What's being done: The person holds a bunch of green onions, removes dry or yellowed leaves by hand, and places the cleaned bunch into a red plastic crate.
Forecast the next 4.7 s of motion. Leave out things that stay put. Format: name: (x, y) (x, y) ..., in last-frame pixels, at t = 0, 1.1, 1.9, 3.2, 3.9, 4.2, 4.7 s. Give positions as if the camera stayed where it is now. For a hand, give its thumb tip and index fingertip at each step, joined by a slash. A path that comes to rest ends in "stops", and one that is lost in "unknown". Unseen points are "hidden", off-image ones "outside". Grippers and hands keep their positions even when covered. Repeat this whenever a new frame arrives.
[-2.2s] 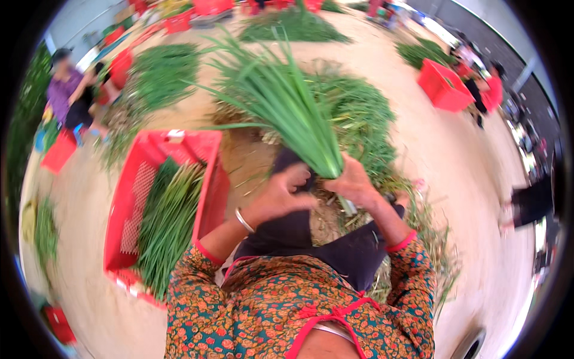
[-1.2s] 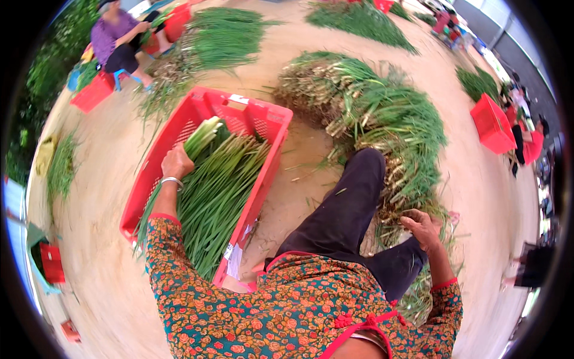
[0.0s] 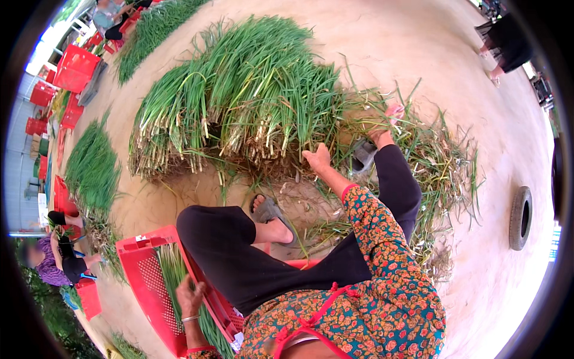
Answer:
bunch of green onions: (314, 112) (311, 107) (310, 107) (379, 96) (300, 137) (320, 155) (291, 167)
left hand: (193, 281)/(185, 271) (308, 154)/(303, 151) (298, 152)/(302, 141) (287, 153)/(280, 139) (317, 200)/(321, 172) (310, 215)/(315, 191) (300, 215)/(301, 189)
right hand: (303, 153)/(316, 147) (295, 141)/(297, 143) (300, 143)/(299, 143) (372, 142)/(376, 133) (325, 196)/(337, 154) (308, 209)/(306, 178) (290, 204)/(287, 183)

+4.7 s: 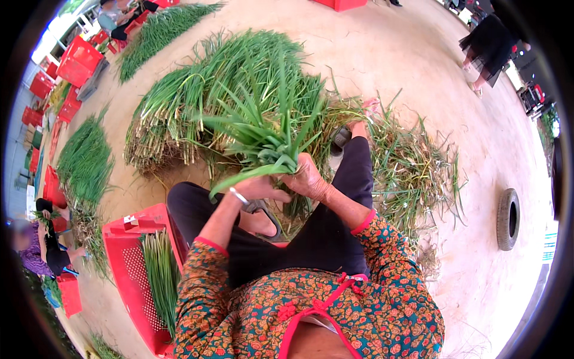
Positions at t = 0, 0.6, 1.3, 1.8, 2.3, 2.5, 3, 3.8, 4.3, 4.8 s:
bunch of green onions: (276, 151) (232, 194) (231, 186) (231, 184) (222, 202) (228, 212) (246, 217) (259, 228) (174, 204) (229, 221)
left hand: (283, 195)/(285, 172) (247, 238)/(257, 209) (237, 243)/(232, 205) (219, 217)/(213, 185) (208, 227)/(201, 195) (210, 233)/(215, 206) (222, 237)/(238, 218) (235, 246)/(250, 231) (161, 231)/(146, 216) (223, 266)/(212, 242)
right hand: (274, 179)/(272, 159) (259, 282)/(236, 277) (269, 165)/(270, 159) (342, 125)/(347, 121) (239, 181)/(257, 160) (247, 179)/(252, 176) (299, 141)/(314, 132) (278, 167)/(296, 156) (186, 189)/(187, 174) (256, 102)/(255, 105)

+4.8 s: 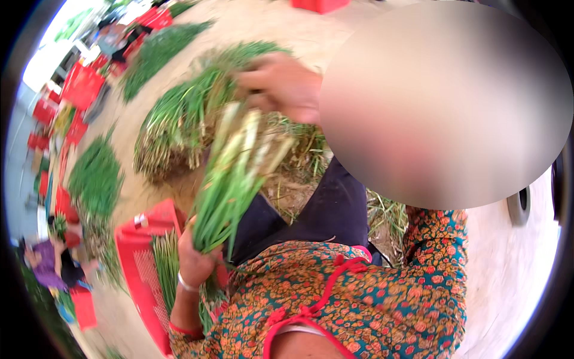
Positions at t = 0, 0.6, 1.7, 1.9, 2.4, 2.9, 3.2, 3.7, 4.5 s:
bunch of green onions: (224, 197) (239, 199) (220, 180) (221, 181) (229, 178) (237, 177) (241, 176) (244, 179) (236, 179)
left hand: (219, 241)/(208, 218) (236, 245)/(231, 217) (217, 208)/(204, 193) (221, 210)/(206, 195) (223, 208)/(213, 190) (224, 209)/(215, 189) (224, 209)/(216, 188) (225, 210)/(222, 191) (222, 212)/(214, 194)
right hand: (233, 81)/(235, 86) (385, 68)/(384, 68) (212, 186)/(233, 159) (220, 165)/(238, 162) (241, 159)/(244, 151) (256, 277)/(260, 271) (261, 135)/(262, 139) (261, 141)/(262, 148) (247, 189)/(252, 186)

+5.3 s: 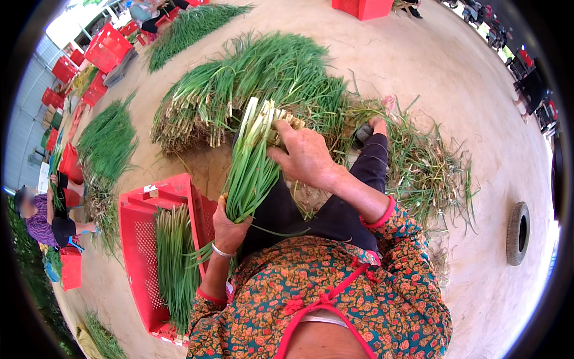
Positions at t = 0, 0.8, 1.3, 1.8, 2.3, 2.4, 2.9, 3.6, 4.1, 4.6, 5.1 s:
bunch of green onions: (249, 175) (251, 182) (258, 184) (260, 182) (268, 178) (268, 177) (260, 179) (251, 179) (248, 176) (239, 179) (238, 191)
left hand: (249, 215)/(235, 195) (259, 223)/(246, 201) (258, 230)/(249, 202) (255, 222)/(244, 202) (261, 219)/(250, 197) (260, 217)/(248, 196) (257, 219)/(247, 199) (257, 225)/(247, 199) (257, 222)/(245, 196) (241, 213)/(241, 197) (248, 242)/(254, 219)
right hand: (272, 147)/(276, 130) (273, 156)/(274, 146) (336, 105)/(336, 101) (287, 147)/(293, 141) (387, 67)/(392, 81) (377, 70)/(377, 74) (287, 134)/(295, 138) (299, 134)/(308, 133) (259, 171)/(265, 158) (285, 238)/(278, 238) (248, 167)/(248, 162)

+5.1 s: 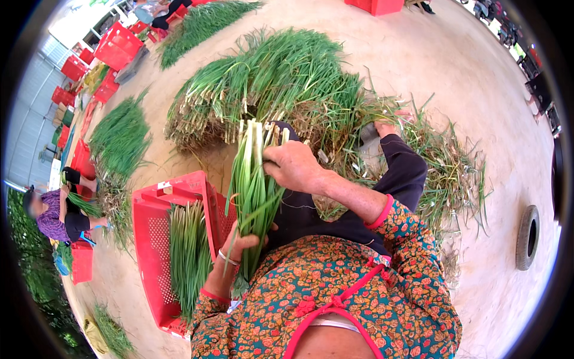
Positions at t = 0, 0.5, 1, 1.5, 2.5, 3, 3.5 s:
bunch of green onions: (254, 190) (257, 199) (260, 194) (259, 192) (250, 188) (248, 187) (266, 190)
left hand: (263, 242)/(269, 218) (262, 250)/(270, 226) (262, 244)/(260, 222) (263, 239)/(265, 217) (256, 230)/(251, 211) (259, 228)/(254, 208) (262, 232)/(258, 208)
right hand: (265, 166)/(265, 162) (360, 63)/(359, 65) (290, 168)/(287, 158) (357, 132)/(359, 120) (373, 136)/(379, 118) (281, 181)/(279, 177) (326, 166)/(323, 168)

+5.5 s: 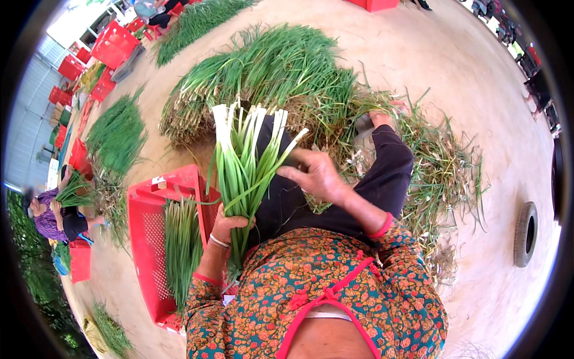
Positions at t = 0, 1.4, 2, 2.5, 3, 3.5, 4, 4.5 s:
bunch of green onions: (244, 180) (240, 176) (232, 181) (248, 182) (250, 184) (266, 191) (267, 191) (250, 178)
left hand: (245, 222)/(251, 197) (236, 221)/(254, 201) (226, 216)/(251, 204) (235, 225)/(258, 208) (235, 226)/(261, 204) (245, 234)/(270, 211) (247, 235)/(271, 209) (243, 219)/(259, 197)
right hand: (284, 168)/(288, 159) (370, 102)/(366, 109) (302, 162)/(301, 166) (301, 133)/(298, 140) (284, 182)/(283, 183) (358, 130)/(362, 125) (281, 133)/(282, 133) (356, 124)/(367, 125)

